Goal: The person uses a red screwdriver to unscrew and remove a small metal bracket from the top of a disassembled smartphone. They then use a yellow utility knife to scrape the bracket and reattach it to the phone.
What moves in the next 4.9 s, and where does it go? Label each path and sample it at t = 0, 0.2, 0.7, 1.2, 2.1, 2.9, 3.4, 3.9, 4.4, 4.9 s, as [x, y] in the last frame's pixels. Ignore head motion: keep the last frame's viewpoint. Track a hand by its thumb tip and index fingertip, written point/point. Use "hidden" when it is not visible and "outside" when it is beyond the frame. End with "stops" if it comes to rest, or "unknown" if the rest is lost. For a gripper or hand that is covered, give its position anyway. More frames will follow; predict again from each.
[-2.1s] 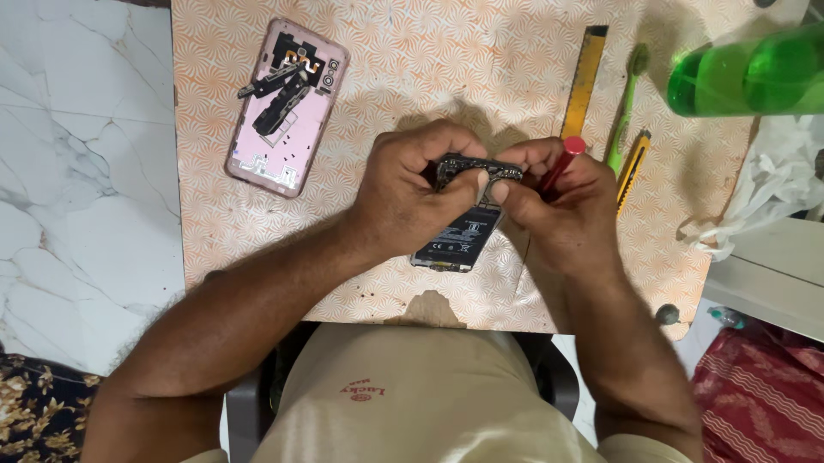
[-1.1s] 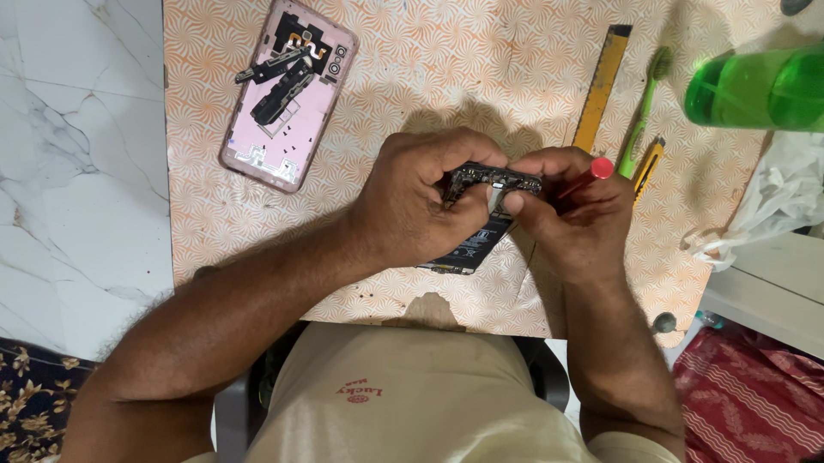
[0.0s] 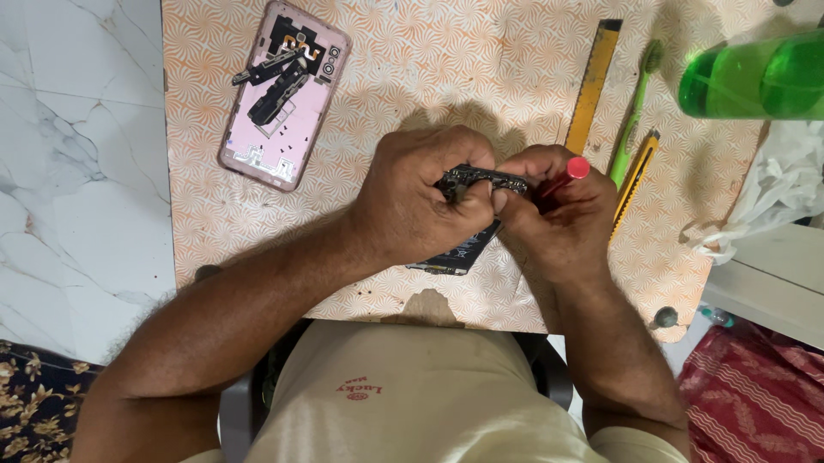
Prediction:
disassembled black smartphone: [470, 219] [454, 212] [424, 227] [439, 225] [471, 221] [455, 228] [455, 236] [452, 237] [458, 235] [456, 225]
red screwdriver: [558, 184] [538, 177] [506, 198] [520, 192] [548, 190] [532, 195] [533, 208] [529, 206] [533, 207] [534, 190]
left hand: [492, 186]/[474, 177] [468, 178]/[452, 171] [432, 197]/[421, 191] [447, 200]/[443, 190] [485, 198]/[480, 187] [476, 204]/[461, 199] [467, 217]/[461, 208] [468, 214]/[456, 208] [476, 207]/[461, 205] [464, 200]/[469, 176]
right hand: [501, 193]/[508, 170] [483, 188]/[488, 167] [454, 203]/[458, 182] [466, 207]/[471, 187] [492, 202]/[504, 181] [483, 209]/[490, 191] [486, 213]/[494, 198] [484, 220]/[490, 199] [488, 217]/[491, 201] [484, 206]/[487, 194]

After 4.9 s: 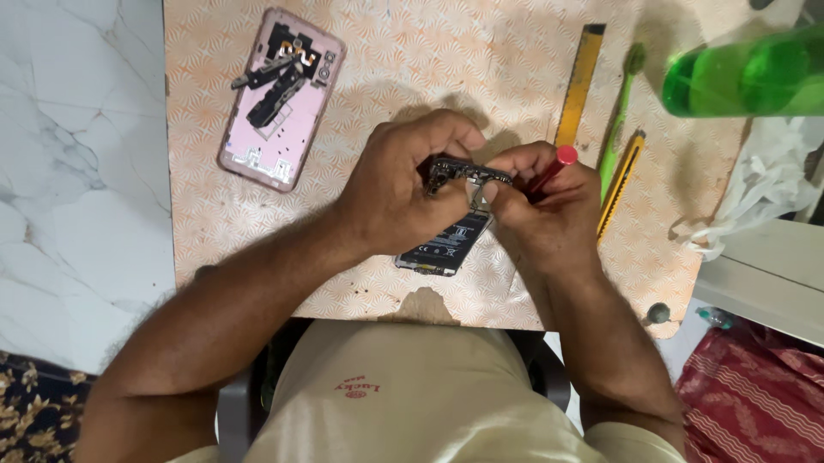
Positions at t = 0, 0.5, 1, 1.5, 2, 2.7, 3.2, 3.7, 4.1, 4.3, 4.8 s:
disassembled black smartphone: [455, 215] [452, 222] [448, 230] [439, 231] [441, 228] [451, 193] [438, 168] [433, 162] [421, 159] [421, 144] [405, 98]
red screwdriver: [547, 174] [539, 175] [533, 184] [529, 205] [658, 353] [610, 360] [571, 365] [527, 157] [524, 177] [529, 194] [505, 154]
left hand: [465, 183]/[471, 153] [457, 210]/[472, 161] [442, 192]/[459, 193] [426, 222]/[447, 205] [434, 217]/[448, 214] [438, 180]/[456, 168] [423, 159]/[439, 150] [419, 155]/[440, 135] [411, 165]/[421, 146] [415, 154]/[419, 130] [410, 109]/[424, 86]
right hand: [488, 194]/[491, 179] [492, 194]/[498, 177] [489, 206]/[496, 191] [473, 218]/[485, 200] [532, 358]/[558, 324] outside [438, 298]/[455, 280] [446, 159]/[463, 141] [448, 169]/[465, 155] [446, 164]/[466, 144] [424, 123]/[451, 100]

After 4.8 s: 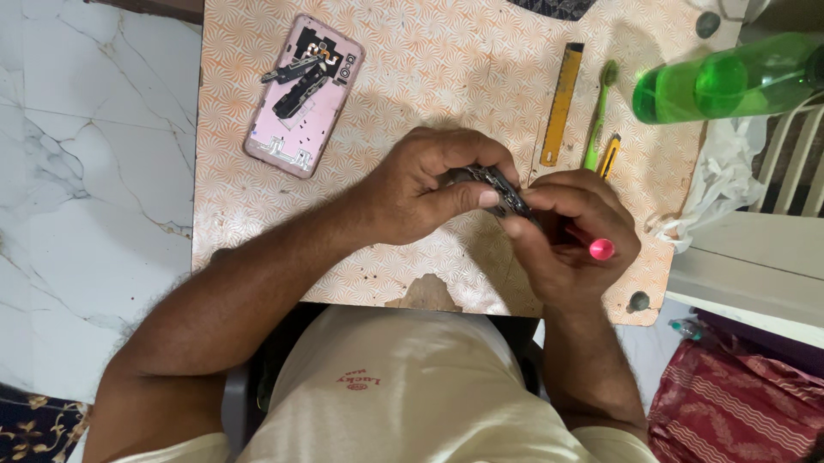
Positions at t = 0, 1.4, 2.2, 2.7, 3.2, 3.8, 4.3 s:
disassembled black smartphone: [494, 190] [506, 186] [511, 195] [510, 180] [496, 217] [495, 243] [493, 245]
red screwdriver: [583, 240] [608, 252] [610, 262] [595, 214] [598, 187] [594, 194] [585, 207]
left hand: [498, 199]/[508, 181] [515, 191]/[517, 169] [519, 200]/[521, 176] [517, 179]/[515, 164] [496, 170]/[516, 168] [498, 190]/[513, 191] [497, 202]/[503, 205]
right hand: [514, 213]/[534, 195] [559, 233]/[581, 211] [576, 231]/[595, 212] [534, 190]/[560, 168] [539, 193]/[545, 186] [531, 206]/[539, 196] [521, 215]/[536, 209]

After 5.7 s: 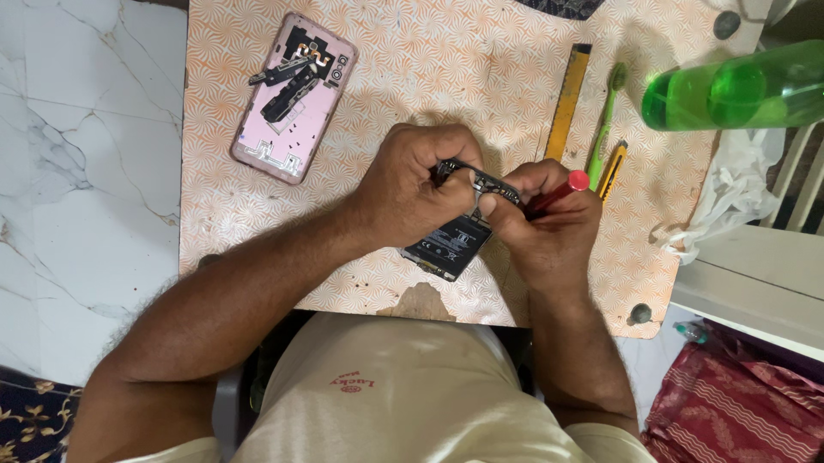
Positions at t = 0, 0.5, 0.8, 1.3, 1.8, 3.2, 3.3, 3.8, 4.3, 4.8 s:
disassembled black smartphone: [460, 219] [465, 214] [468, 212] [473, 208] [477, 204] [469, 185] [462, 179] [449, 176] [455, 173] [465, 168]
red screwdriver: [554, 197] [560, 191] [566, 189] [575, 180] [577, 178] [610, 151] [627, 151] [677, 222] [701, 237] [647, 232]
left hand: [470, 180]/[468, 184] [457, 173]/[476, 177] [464, 176]/[481, 175] [482, 169]/[497, 165] [488, 172]/[500, 167] [469, 190]/[485, 165] [462, 185]/[478, 159] [448, 179]/[459, 138] [456, 172]/[472, 127] [456, 168]/[483, 118]
right hand: [490, 199]/[506, 193] [494, 196]/[511, 188] [497, 193]/[515, 185] [508, 188]/[523, 180] [510, 186]/[527, 177] [578, 150]/[581, 146] [636, 155]/[609, 155] [648, 221]/[650, 203] [700, 240]/[720, 231] [645, 229]/[667, 222]

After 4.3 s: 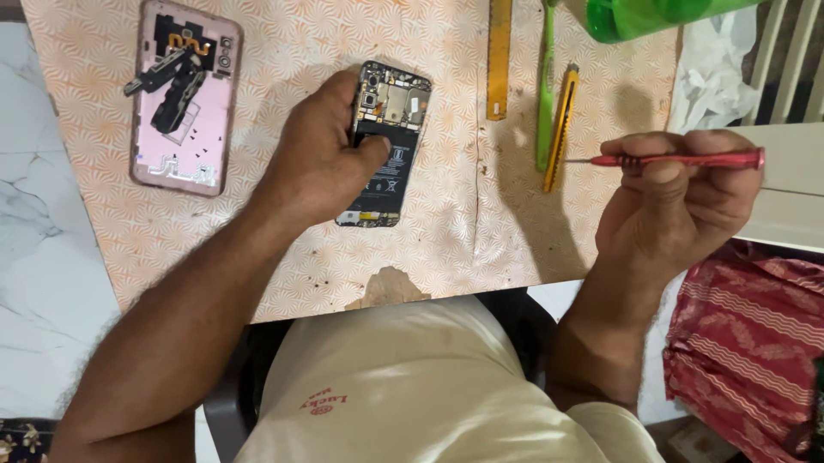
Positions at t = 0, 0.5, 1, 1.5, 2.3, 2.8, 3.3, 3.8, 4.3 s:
disassembled black smartphone: [384, 145] [394, 137] [399, 131] [393, 129] [403, 132] [388, 123] [394, 132] [373, 126] [364, 125]
red screwdriver: [669, 161] [609, 167] [603, 155] [563, 167] [576, 152] [492, 154] [484, 148] [451, 146] [462, 136]
left hand: [383, 144]/[389, 87] [383, 139]/[401, 73] [379, 134]/[405, 75] [372, 130]/[401, 82] [373, 141]/[408, 76] [353, 132]/[372, 51] [361, 141]/[381, 56] [398, 141]/[365, 63] [391, 140]/[345, 52]
right hand: [668, 165]/[692, 148] [604, 165]/[630, 150] [597, 149]/[609, 148] [550, 166]/[564, 149] [577, 146]/[569, 129] [438, 185]/[446, 133] [423, 175]/[438, 132] [392, 176]/[413, 154] [401, 162]/[414, 134]

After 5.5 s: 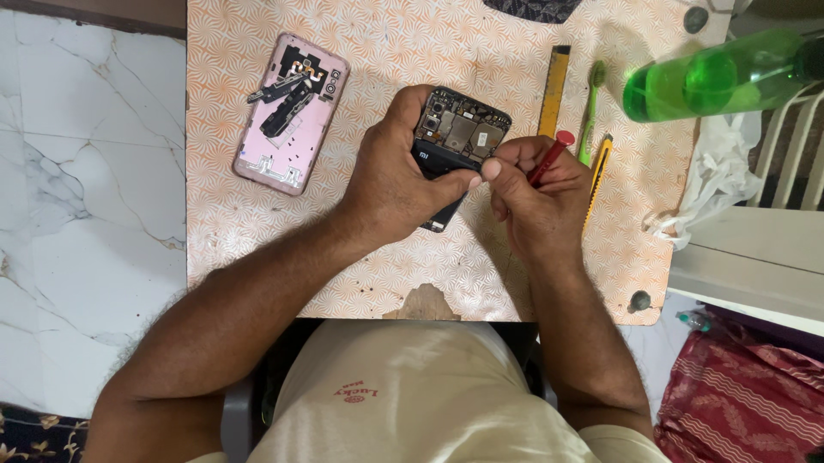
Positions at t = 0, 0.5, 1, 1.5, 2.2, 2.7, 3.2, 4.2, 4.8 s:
disassembled black smartphone: [453, 157] [450, 159] [440, 165] [435, 167] [431, 169] [426, 169] [422, 171] [379, 166] hidden
red screwdriver: [546, 162] [541, 163] [531, 170] [528, 176] [521, 178] [517, 177] [512, 179] [422, 153] [373, 165]
left hand: [472, 175]/[448, 100] [468, 161]/[448, 100] [463, 161]/[442, 112] [459, 164]/[442, 122] [452, 169]/[436, 127] [447, 168]/[427, 106] [444, 170]/[425, 110] [365, 146]/[359, 126] [337, 143]/[360, 134]
right hand: [491, 164]/[499, 161] [487, 166]/[494, 162] [476, 173]/[485, 166] [472, 178]/[482, 169] [464, 182]/[476, 173] [460, 180]/[470, 173] [455, 185]/[466, 172] [414, 172]/[432, 159] [388, 172]/[389, 146]

